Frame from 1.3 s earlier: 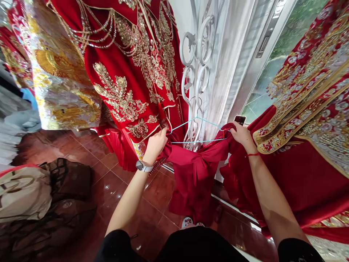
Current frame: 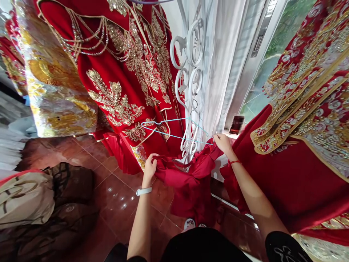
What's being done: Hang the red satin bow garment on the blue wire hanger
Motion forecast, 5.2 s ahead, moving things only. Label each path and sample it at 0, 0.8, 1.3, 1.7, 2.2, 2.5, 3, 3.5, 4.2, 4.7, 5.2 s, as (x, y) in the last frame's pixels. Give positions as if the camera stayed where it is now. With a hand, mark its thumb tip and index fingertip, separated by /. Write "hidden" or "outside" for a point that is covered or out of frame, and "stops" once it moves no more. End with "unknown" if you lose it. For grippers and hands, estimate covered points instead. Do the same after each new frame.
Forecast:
red satin bow garment: (191, 178) (194, 188) (192, 188) (190, 184) (185, 179) (184, 177) (192, 184) (195, 181) (199, 178) (196, 178) (193, 179)
blue wire hanger: (183, 131) (183, 131) (183, 131) (183, 131) (183, 131) (195, 135) (199, 136) (197, 132) (199, 136) (198, 135) (194, 133)
left hand: (155, 160)/(157, 157) (165, 170)/(166, 172) unknown
right hand: (215, 136)/(214, 142) (219, 155)/(216, 155) (200, 152)/(200, 155) (199, 138)/(199, 146) unknown

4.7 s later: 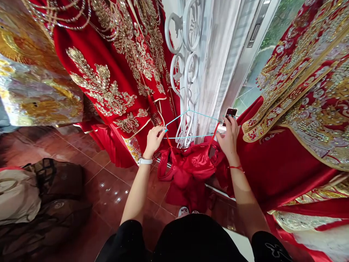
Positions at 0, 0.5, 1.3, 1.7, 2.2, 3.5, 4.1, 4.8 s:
red satin bow garment: (191, 167) (188, 168) (185, 171) (183, 171) (184, 169) (188, 164) (190, 163) (192, 161)
left hand: (166, 131)/(168, 130) (169, 169)/(170, 165) (154, 153)/(154, 158) (148, 144)/(148, 141) (156, 135)/(156, 133) (168, 131)/(160, 139) (167, 131)/(157, 138) (167, 130)/(157, 135)
right hand: (220, 132)/(221, 120) (205, 145)/(204, 142) (191, 134)/(188, 137) stops

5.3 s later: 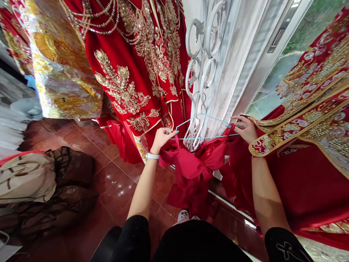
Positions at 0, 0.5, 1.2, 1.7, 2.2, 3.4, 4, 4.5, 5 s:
red satin bow garment: (196, 167) (196, 166) (191, 164) (190, 164) (191, 163) (202, 165) (203, 162) (198, 161) (194, 165)
left hand: (178, 132)/(168, 137) (176, 133)/(172, 136) (166, 145)/(165, 140) (163, 137)/(160, 141) (180, 135)/(178, 130) (224, 135)/(222, 135) (221, 135)/(224, 134) (198, 159)/(202, 156) (182, 196)/(180, 187)
right hand: (229, 126)/(231, 119) (230, 130)/(229, 122) (173, 140)/(173, 134) (174, 141)/(174, 140) (177, 141)/(176, 141) (249, 134)/(247, 134) (230, 127)/(228, 126) unknown

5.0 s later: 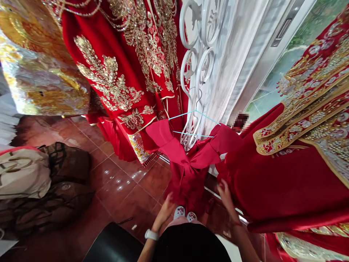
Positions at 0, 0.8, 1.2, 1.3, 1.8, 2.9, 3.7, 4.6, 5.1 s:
red satin bow garment: (190, 164) (190, 167) (189, 168) (190, 168) (190, 169) (188, 170) (190, 180) (183, 181) (179, 176)
blue wire hanger: (194, 125) (194, 126) (194, 127) (195, 127) (195, 129) (186, 128) stops
left hand: (176, 197)/(175, 186) (165, 128)/(165, 122) (165, 130)/(163, 124) (166, 130)/(163, 125) (162, 128)/(162, 127) (148, 143)/(151, 138) (163, 154)/(162, 157) (166, 162)/(160, 161) (158, 154)/(143, 149)
right hand: (221, 175)/(221, 169) (222, 129)/(224, 126) (224, 130)/(225, 127) stops

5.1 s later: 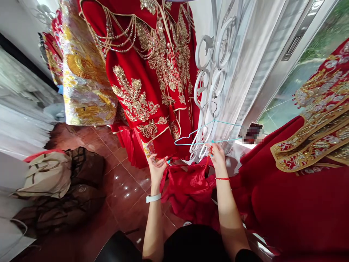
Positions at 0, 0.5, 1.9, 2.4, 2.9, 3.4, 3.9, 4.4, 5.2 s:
red satin bow garment: (191, 186) (191, 183) (205, 191) (211, 191) (210, 188) (206, 184) (202, 183) (201, 184) (202, 178)
blue wire hanger: (210, 134) (210, 134) (213, 142) (213, 144) (212, 142) (209, 137) (209, 138) (206, 138) (209, 138)
left hand: (170, 162)/(157, 157) (169, 146)/(151, 137) (184, 144)/(183, 145) (183, 145)/(181, 147) (183, 144)/(183, 146) (179, 145)/(180, 137) (175, 192)/(173, 191) (165, 168)/(162, 165) (183, 147)/(178, 140)
right hand: (210, 142)/(212, 145) (214, 144)/(215, 144) (256, 168)/(264, 158) (267, 149)/(283, 138) (246, 140)/(248, 128) (244, 146)/(244, 134) (216, 161)/(214, 157) (184, 152)/(183, 152) (188, 152)/(186, 155)

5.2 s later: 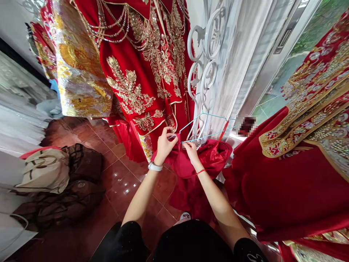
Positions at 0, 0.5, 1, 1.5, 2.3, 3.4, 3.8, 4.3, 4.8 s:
red satin bow garment: (195, 166) (193, 167) (196, 167) (199, 165) (201, 163) (193, 159) (192, 159) (191, 161) (192, 162)
left hand: (177, 137)/(173, 131) (169, 143)/(167, 136) (202, 143)/(207, 136) (227, 137)/(228, 135) (227, 140)/(229, 139) (172, 143)/(169, 135) (166, 143)/(164, 139) (172, 134)/(172, 131) (181, 134)/(180, 129)
right hand: (182, 143)/(181, 146) (207, 144)/(205, 142) (231, 153)/(231, 148) (244, 149)/(249, 143) (232, 132)/(237, 128) (182, 144)/(181, 139) (174, 139)/(175, 137) (176, 141)/(175, 140) (178, 141)/(177, 142)

